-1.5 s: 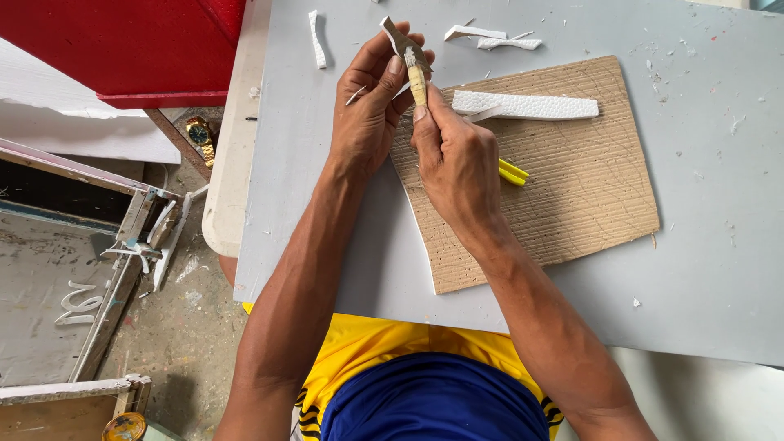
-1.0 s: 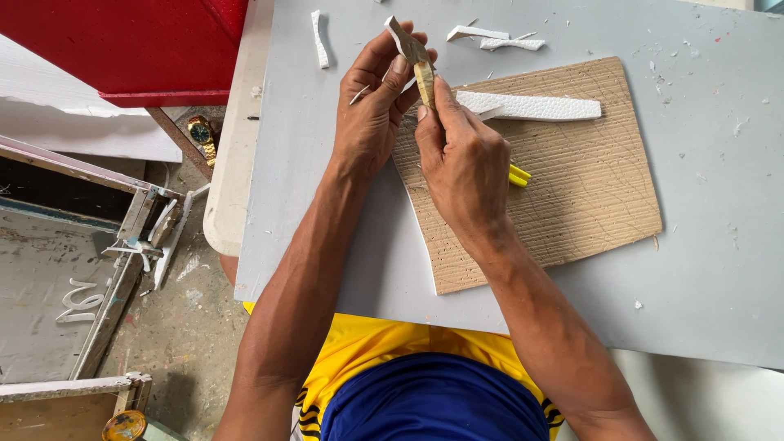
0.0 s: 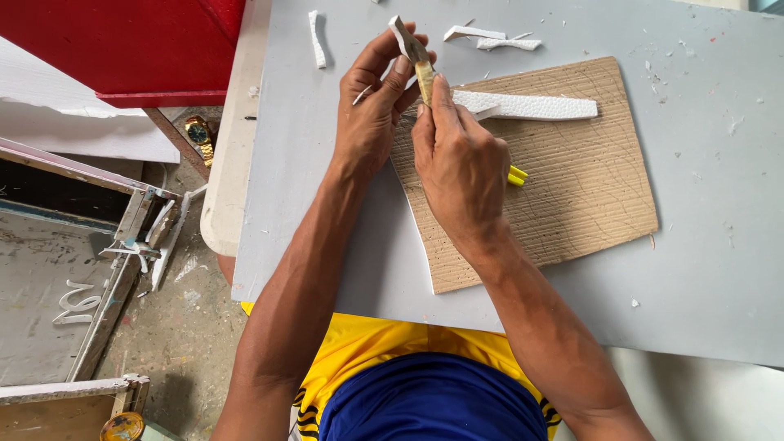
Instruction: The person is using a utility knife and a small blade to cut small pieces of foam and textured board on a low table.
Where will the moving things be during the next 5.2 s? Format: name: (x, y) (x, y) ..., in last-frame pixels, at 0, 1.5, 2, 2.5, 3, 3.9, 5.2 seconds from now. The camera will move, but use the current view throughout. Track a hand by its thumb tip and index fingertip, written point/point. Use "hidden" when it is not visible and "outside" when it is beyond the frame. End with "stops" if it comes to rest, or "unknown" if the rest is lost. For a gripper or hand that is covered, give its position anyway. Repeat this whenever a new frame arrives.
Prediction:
small blade with tape-wrapped handle: (426, 88) (514, 52) (507, 75) (521, 84) (540, 76) (545, 130) hidden
carved brown-faced foam piece: (408, 43) (441, 82) (444, 99) (452, 84) (404, 52) (367, 41) hidden
thin white foam stick: (486, 113) (486, 113) (486, 113) (486, 113) (492, 142) hidden hidden
left hand: (409, 64)/(410, 30) (425, 82)/(444, 61) (428, 89)/(446, 85) (429, 77)/(434, 71) (405, 55)/(388, 25) (353, 31)/(367, 41) (351, 28)/(354, 30)
right hand: (426, 115)/(441, 76) (482, 58)/(477, 60) (473, 78)/(468, 77) (494, 79)/(484, 85) (527, 89)/(570, 46) (421, 68)/(422, 56) outside

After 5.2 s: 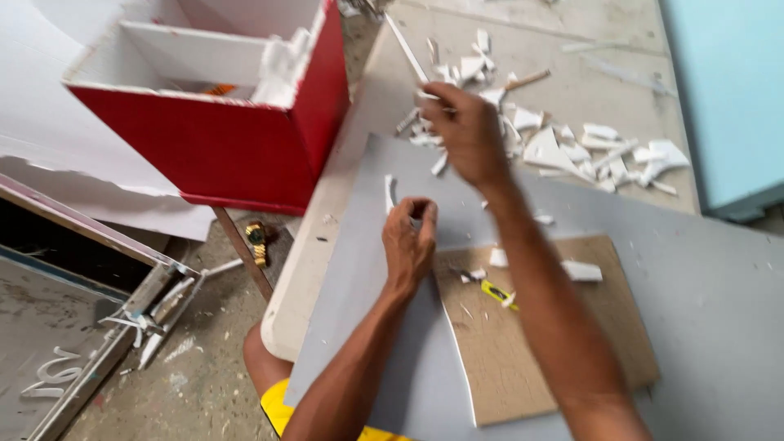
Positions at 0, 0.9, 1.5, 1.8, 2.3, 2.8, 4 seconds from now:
small blade with tape-wrapped handle: hidden (568, 254) (543, 277) (600, 253) (613, 286) stops
yellow utility knife: (496, 293) (496, 293) (496, 293) (496, 293) (489, 253) (522, 245) (481, 255)
long textured foam strip: (566, 268) (566, 268) (495, 254) (521, 248) (458, 224) (482, 227) (495, 227)
thin white foam stick: hidden (530, 290) (530, 290) (530, 290) (510, 272) hidden hidden
left hand: (433, 210)/(433, 210) (488, 297)/(490, 259) (453, 202)/(464, 209) (457, 232)/(450, 212) (411, 221)/(415, 196) (440, 231)/(446, 222) (454, 228)/(459, 226)
right hand: (422, 108)/(421, 85) (538, 242)/(555, 237) (506, 253)/(513, 241) (563, 235)/(566, 223) (495, 262)/(500, 250) (516, 256)/(525, 240) (488, 272)/(486, 252)

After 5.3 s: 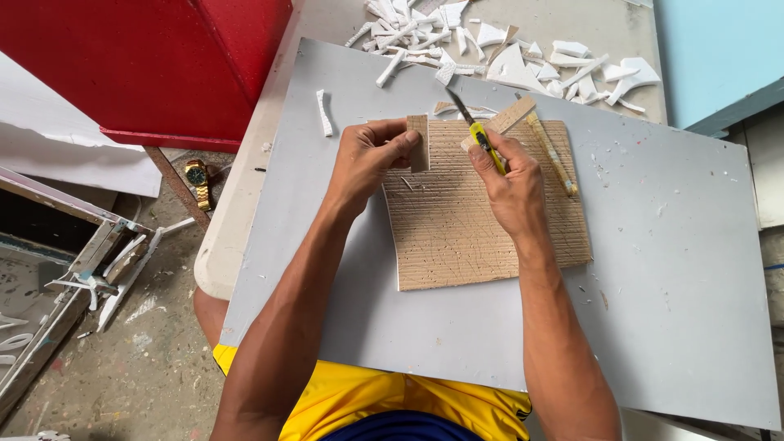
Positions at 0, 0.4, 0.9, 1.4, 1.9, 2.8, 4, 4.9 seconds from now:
yellow utility knife: (485, 143) (496, 136) (435, 147) (435, 151) (426, 150) (428, 158) (437, 164) (427, 169)
long textured foam strip: (503, 121) (466, 112) stops
small brown-faced foam piece: (418, 143) (416, 140) (416, 135) (417, 136) (416, 136) (416, 138) (416, 133) (410, 128)
right hand: (473, 150)/(479, 134) (488, 138)/(498, 130) (443, 167)/(445, 139) (444, 170)/(445, 145) (435, 168)/(436, 147) (443, 173)/(442, 155) (451, 174)/(446, 160) (442, 179)/(442, 168)

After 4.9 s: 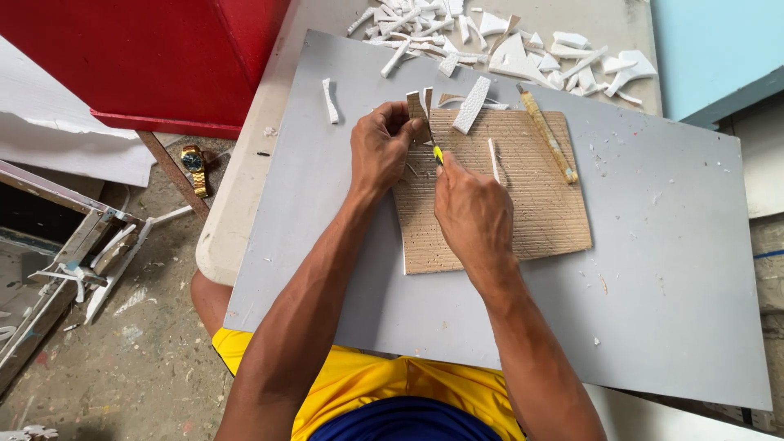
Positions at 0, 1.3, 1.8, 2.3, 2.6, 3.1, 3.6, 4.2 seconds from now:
yellow utility knife: (439, 154) (438, 146) (459, 106) (451, 124) (450, 126) (447, 126) (452, 132) (443, 132)
small brown-faced foam piece: (416, 118) (416, 110) (435, 114) (421, 121) stops
curved foam sliver: (428, 105) (439, 104) (445, 110) (452, 117) stops
right hand: (449, 168)/(448, 158) (442, 161)/(440, 142) (460, 120)/(456, 115) (459, 139)/(455, 117) (457, 142)/(453, 118) (459, 139)/(453, 119) (464, 147)/(460, 129) (456, 144)/(455, 130)

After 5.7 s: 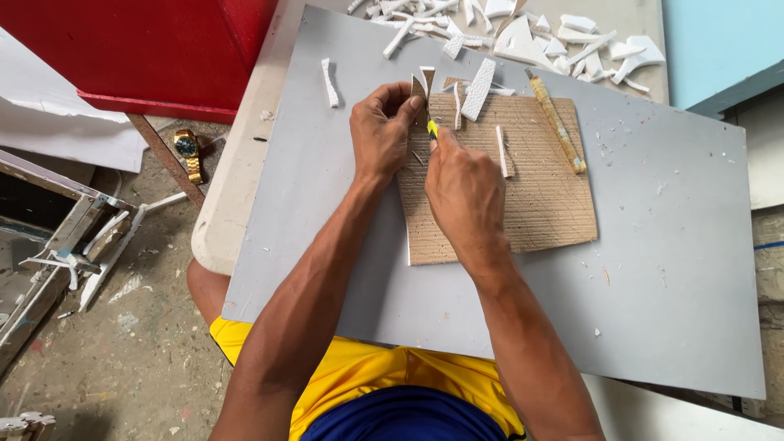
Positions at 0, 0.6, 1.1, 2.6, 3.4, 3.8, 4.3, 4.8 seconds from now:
small blade with tape-wrapped handle: (556, 123) (556, 123) (556, 123) (556, 123) (539, 106) (493, 128) (433, 135) (423, 134)
yellow utility knife: (432, 129) (427, 137) (432, 145) (493, 113) stops
small brown-faced foam piece: (418, 98) (416, 96) (413, 94) hidden (425, 111) (416, 102) (401, 94) (404, 94)
left hand: (421, 99)/(419, 90) (417, 96)/(413, 89) (413, 95)/(409, 87) (434, 107)/(434, 97) (417, 93)/(432, 81) (405, 87)/(419, 74) (387, 85)/(397, 66) (392, 88)/(403, 70)
right hand: (442, 143)/(442, 130) (441, 150)/(444, 137) (442, 159)/(442, 145) (476, 107)/(484, 87) (540, 114)/(548, 107) (494, 126)/(485, 110) (427, 145)/(439, 117) (426, 145)/(429, 122)

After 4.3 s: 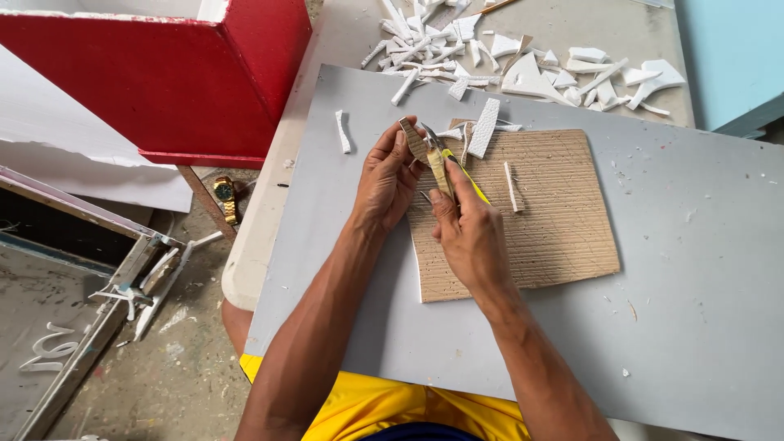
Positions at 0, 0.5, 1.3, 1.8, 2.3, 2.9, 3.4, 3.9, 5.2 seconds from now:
small blade with tape-wrapped handle: (442, 181) (434, 180) (431, 178) (431, 179) (432, 183) (432, 188) (433, 193) (464, 175) (437, 178)
right hand: (436, 192)/(449, 164) (436, 192)/(440, 167) (434, 195)/(438, 171) (433, 195)/(435, 172) (436, 198)/(437, 175) (437, 203)/(436, 180) (438, 213)/(443, 188) (461, 192)/(462, 163) (440, 197)/(444, 173)

